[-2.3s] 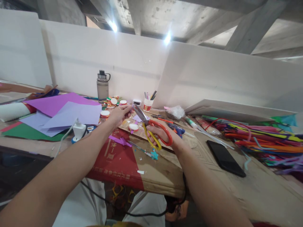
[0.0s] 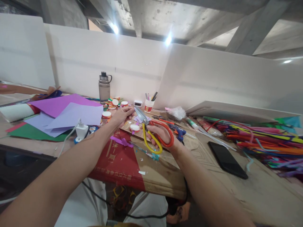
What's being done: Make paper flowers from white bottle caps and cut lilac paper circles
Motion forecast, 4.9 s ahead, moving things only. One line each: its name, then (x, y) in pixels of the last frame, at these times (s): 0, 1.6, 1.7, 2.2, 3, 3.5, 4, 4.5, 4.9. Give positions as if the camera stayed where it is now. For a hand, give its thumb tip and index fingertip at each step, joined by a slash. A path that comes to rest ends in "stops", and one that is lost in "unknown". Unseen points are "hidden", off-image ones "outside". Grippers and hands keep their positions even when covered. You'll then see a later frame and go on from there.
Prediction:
scissors with red and yellow handles: (151, 128) (152, 127) (153, 126) (156, 132) (159, 137) stops
narrow purple paper strip: (134, 109) (136, 110) (134, 111) (132, 118) (141, 127) (143, 126) (146, 128) (145, 128) (144, 125)
left hand: (136, 109)/(135, 112) (136, 110)/(135, 112) (136, 109)/(135, 111) (132, 108)/(133, 109) (143, 116)/(142, 122) (145, 117)/(145, 123) (146, 118)/(143, 123) (147, 121)/(143, 123) (144, 116)/(140, 118)
right hand: (146, 126)/(143, 131) (145, 125)/(148, 133) (147, 124)/(148, 131) (155, 134)/(160, 134) (141, 132)/(141, 129) (143, 131)/(141, 136) (145, 128)/(145, 133) (144, 130)/(144, 134) (150, 123)/(149, 118)

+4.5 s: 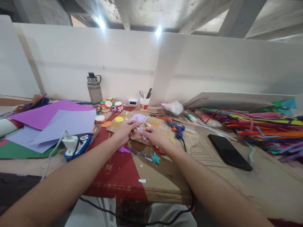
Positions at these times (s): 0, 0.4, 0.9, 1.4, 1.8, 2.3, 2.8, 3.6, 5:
left hand: (142, 123)/(139, 126) (138, 118)/(135, 121) (141, 120)/(137, 123) (145, 126)/(141, 129) (144, 127)/(142, 130) (142, 130)/(142, 132) stops
right hand: (140, 132)/(141, 137) (146, 125)/(144, 119) (143, 131)/(138, 131) (143, 126)/(142, 126) (144, 125)/(144, 128) stops

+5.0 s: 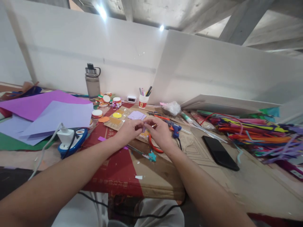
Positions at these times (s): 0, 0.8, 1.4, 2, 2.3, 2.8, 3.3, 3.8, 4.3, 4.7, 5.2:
narrow purple paper strip: (143, 127) (144, 124) (146, 123) (146, 120) (146, 120) (146, 121) (144, 122) stops
left hand: (141, 129)/(142, 132) (146, 123)/(144, 125) (148, 123)/(146, 125) (146, 121)/(144, 124) (146, 121)/(144, 125) (147, 121)/(144, 125) (145, 124)/(144, 125) (144, 119)/(142, 120) (143, 118)/(140, 120) (142, 118)/(139, 120) (144, 118)/(144, 119)
right hand: (145, 125)/(143, 124) (146, 121)/(148, 122) (147, 121)/(148, 121) (145, 121)/(145, 120) (144, 122)/(144, 118) (144, 122)/(145, 122) (145, 123)/(145, 125) (147, 122)/(146, 123) stops

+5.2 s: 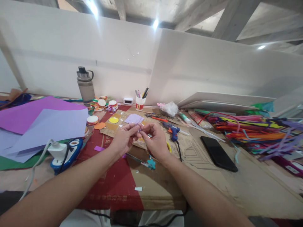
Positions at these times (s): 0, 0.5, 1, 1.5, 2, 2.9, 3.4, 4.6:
scissors with red and yellow handles: (168, 146) (168, 146) (152, 140) (159, 133) (152, 133) (153, 139) (152, 140) (154, 137)
narrow purple paper strip: (140, 129) (136, 127) (134, 127) (133, 126) (128, 121) stops
left hand: (141, 126)/(141, 127) (135, 123)/(135, 123) (134, 124)/(133, 124) (134, 124)/(132, 124) (129, 121)/(128, 121) (128, 123)/(128, 123) (130, 126)/(128, 126) (129, 120)/(126, 120)
right hand: (140, 131)/(143, 129) (150, 123)/(150, 123) (155, 143)/(155, 139) (154, 134)/(156, 130) (146, 134)/(148, 139) (146, 142)/(152, 147) (146, 141)/(151, 149) (153, 137)/(157, 136)

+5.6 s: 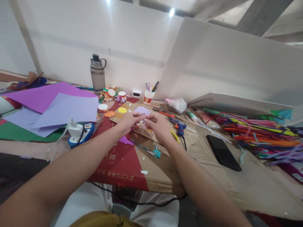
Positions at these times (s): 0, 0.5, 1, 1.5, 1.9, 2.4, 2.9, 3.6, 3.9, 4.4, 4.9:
narrow purple paper strip: (145, 118) (150, 123) (148, 129) (148, 133) stops
white bottle cap with red rim and purple tabs: (134, 123) (134, 123) (134, 123) (141, 117) (146, 116) (146, 115) (138, 109) (139, 112) (138, 109) (133, 108) (132, 109)
pen with teal flower charm: (147, 149) (147, 149) (147, 149) (147, 149) (147, 149) (147, 149) (147, 149) (147, 149) (147, 149) (146, 149) (155, 133)
left hand: (148, 116)/(144, 119) (139, 112)/(135, 115) (132, 122)/(130, 123) (136, 114)/(136, 114) (148, 117)/(146, 117) (150, 116)/(146, 115) (141, 108)/(137, 108) (142, 112)/(139, 110) (140, 110)/(138, 106) (134, 108)/(133, 104) (134, 109)/(134, 103)
right hand: (144, 119)/(146, 120) (151, 123)/(149, 124) (146, 130)/(149, 130) (143, 120)/(143, 121) (147, 120)/(145, 118) (147, 119)/(148, 115) (152, 123)/(152, 124) (148, 133)/(148, 134) (152, 122)/(151, 124) (140, 150)/(136, 145) (155, 121)/(150, 119)

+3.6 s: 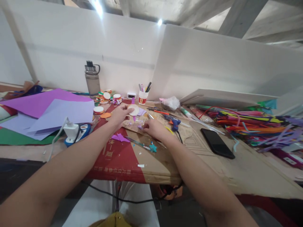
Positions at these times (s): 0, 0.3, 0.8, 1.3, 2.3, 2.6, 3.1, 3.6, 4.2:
white bottle cap with red rim and purple tabs: (133, 110) (131, 108) (127, 107) (126, 108) (138, 115) stops
pen with teal flower charm: (143, 145) (143, 145) (142, 145) (149, 128) (158, 122) (157, 122) stops
left hand: (136, 109)/(133, 109) (133, 107)/(131, 104) (128, 106)/(127, 103) (128, 108)/(128, 102) (146, 115)/(145, 114) (145, 115)/(145, 112) (145, 115)/(145, 110) stops
right hand: (143, 130)/(144, 132) (146, 119)/(145, 121) (136, 146)/(132, 141) (148, 116)/(143, 115) (145, 113)/(145, 112) stops

